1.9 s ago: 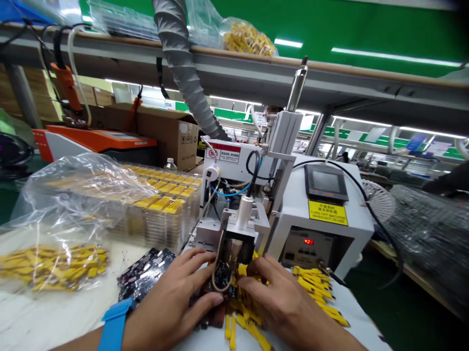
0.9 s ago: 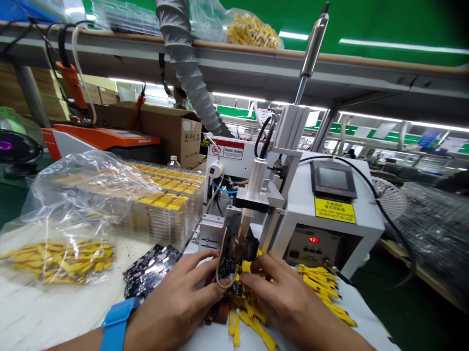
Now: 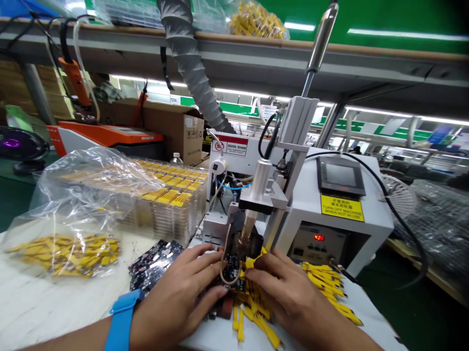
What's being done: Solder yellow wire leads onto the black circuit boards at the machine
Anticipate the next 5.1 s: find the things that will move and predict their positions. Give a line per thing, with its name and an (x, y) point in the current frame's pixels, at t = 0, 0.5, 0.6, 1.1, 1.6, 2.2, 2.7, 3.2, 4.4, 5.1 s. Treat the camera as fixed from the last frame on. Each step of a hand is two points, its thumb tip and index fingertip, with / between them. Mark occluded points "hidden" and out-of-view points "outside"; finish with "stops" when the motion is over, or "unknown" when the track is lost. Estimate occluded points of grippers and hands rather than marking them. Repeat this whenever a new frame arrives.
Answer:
black circuit board panel: (232, 273) (232, 279) (233, 278) (232, 275) (231, 277) (227, 286) stops
yellow flat wire lead: (255, 278) (255, 279) (256, 279) (255, 277) (254, 275) (256, 287) stops
yellow flat wire lead: hidden hidden hidden hidden hidden hidden hidden (272, 260) (250, 275) (250, 275)
left hand: (221, 286)/(233, 266) (221, 287)/(233, 270) (221, 287)/(234, 271) (222, 291)/(233, 263) (221, 293)/(235, 259) (223, 313)/(233, 268) (222, 310)/(235, 269) (219, 306)/(231, 267) (219, 306)/(233, 267) (220, 304)/(243, 274)
right hand: (261, 282)/(245, 278) (261, 279)/(245, 280) (262, 279)/(245, 280) (261, 281)/(244, 281) (270, 272)/(250, 270) (276, 264)/(268, 263) (270, 260)/(261, 262) (274, 259)/(274, 267) (260, 280)/(243, 280) (262, 280)/(241, 277)

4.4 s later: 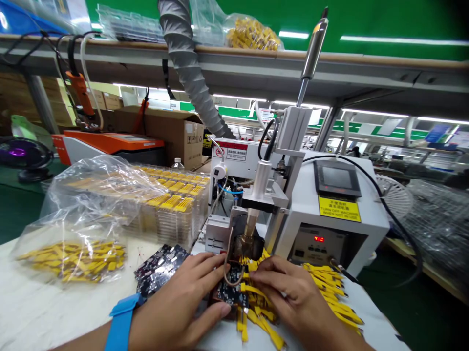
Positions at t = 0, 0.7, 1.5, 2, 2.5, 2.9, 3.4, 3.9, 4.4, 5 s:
left hand: (224, 307)/(237, 269) (225, 305)/(246, 276) (226, 304)/(251, 274) (226, 303)/(252, 272) (225, 302)/(251, 274) (226, 307)/(238, 267) (227, 307)/(235, 265) (227, 306)/(236, 264) (226, 306)/(235, 266) (227, 308)/(236, 268)

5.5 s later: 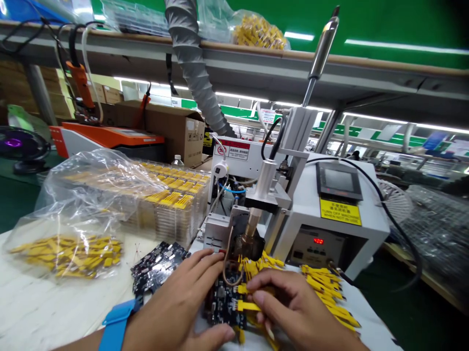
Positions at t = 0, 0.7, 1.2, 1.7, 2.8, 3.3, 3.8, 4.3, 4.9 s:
black circuit board panel: (227, 302) (225, 306) (156, 267) hidden hidden hidden hidden hidden hidden
yellow flat wire lead: hidden hidden hidden (273, 262) (270, 266) (250, 277) stops
left hand: (227, 329)/(232, 264) (225, 335)/(231, 276) (180, 241)/(178, 242) unknown

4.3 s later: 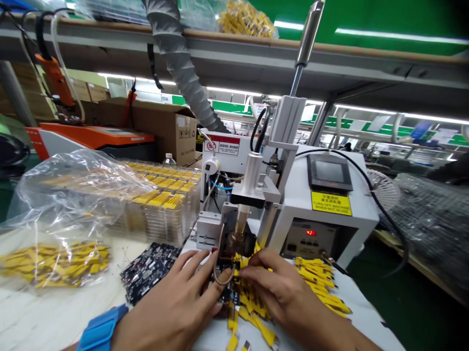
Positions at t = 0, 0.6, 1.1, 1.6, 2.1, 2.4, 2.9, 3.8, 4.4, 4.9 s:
left hand: (216, 301)/(237, 274) (220, 304)/(237, 273) (221, 304)/(240, 273) (218, 304)/(238, 275) (219, 306)/(230, 268) (217, 303)/(231, 266) (216, 305)/(232, 266) (215, 307)/(231, 266) (215, 304)/(228, 261) (217, 302)/(229, 260)

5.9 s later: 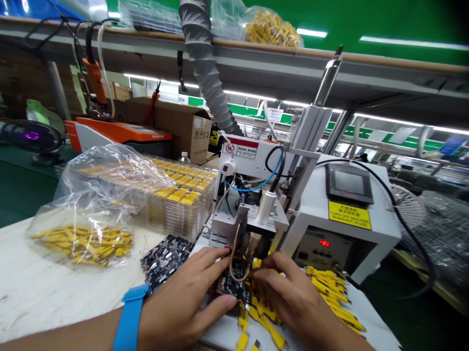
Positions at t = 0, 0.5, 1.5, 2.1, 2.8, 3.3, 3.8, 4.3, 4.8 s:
black circuit board panel: (236, 286) (236, 285) (236, 283) (235, 284) (240, 274) (240, 275) (242, 275) (242, 270) (242, 271)
yellow flat wire lead: (259, 276) (257, 275) (264, 275) (264, 275) (264, 262) (263, 261) (263, 261) hidden hidden
yellow flat wire lead: hidden hidden hidden (301, 275) (259, 275) stops
left hand: (231, 298)/(243, 261) (230, 297)/(245, 258) (226, 297)/(238, 263) (224, 299)/(235, 264) (228, 279)/(244, 264) (228, 279)/(247, 267) (222, 284)/(255, 270) (232, 282)/(252, 276) (230, 281)/(248, 267)
right hand: (270, 280)/(252, 278) (272, 280)/(251, 276) (323, 285)/(323, 301) (314, 305)/(302, 307) (269, 279)/(253, 275) stops

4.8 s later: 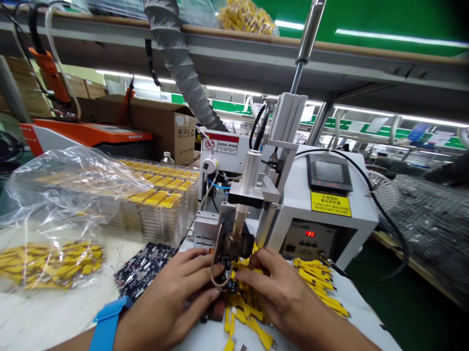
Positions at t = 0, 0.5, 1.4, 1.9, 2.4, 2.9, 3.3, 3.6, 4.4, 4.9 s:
left hand: (212, 288)/(231, 270) (211, 288)/(224, 260) (209, 291)/(222, 257) (208, 291)/(221, 258) (211, 291)/(234, 278) (209, 290)/(227, 274) (208, 288)/(219, 261) (210, 303)/(219, 265) (210, 298)/(222, 264) (214, 294)/(222, 262)
right hand: (253, 280)/(234, 279) (253, 283)/(236, 280) (254, 281)/(237, 281) (255, 282)/(235, 278) (254, 279)/(236, 279) (258, 281)/(240, 275) (270, 263)/(267, 273) (268, 270)/(262, 272) (265, 273)/(252, 272) (249, 281)/(239, 284)

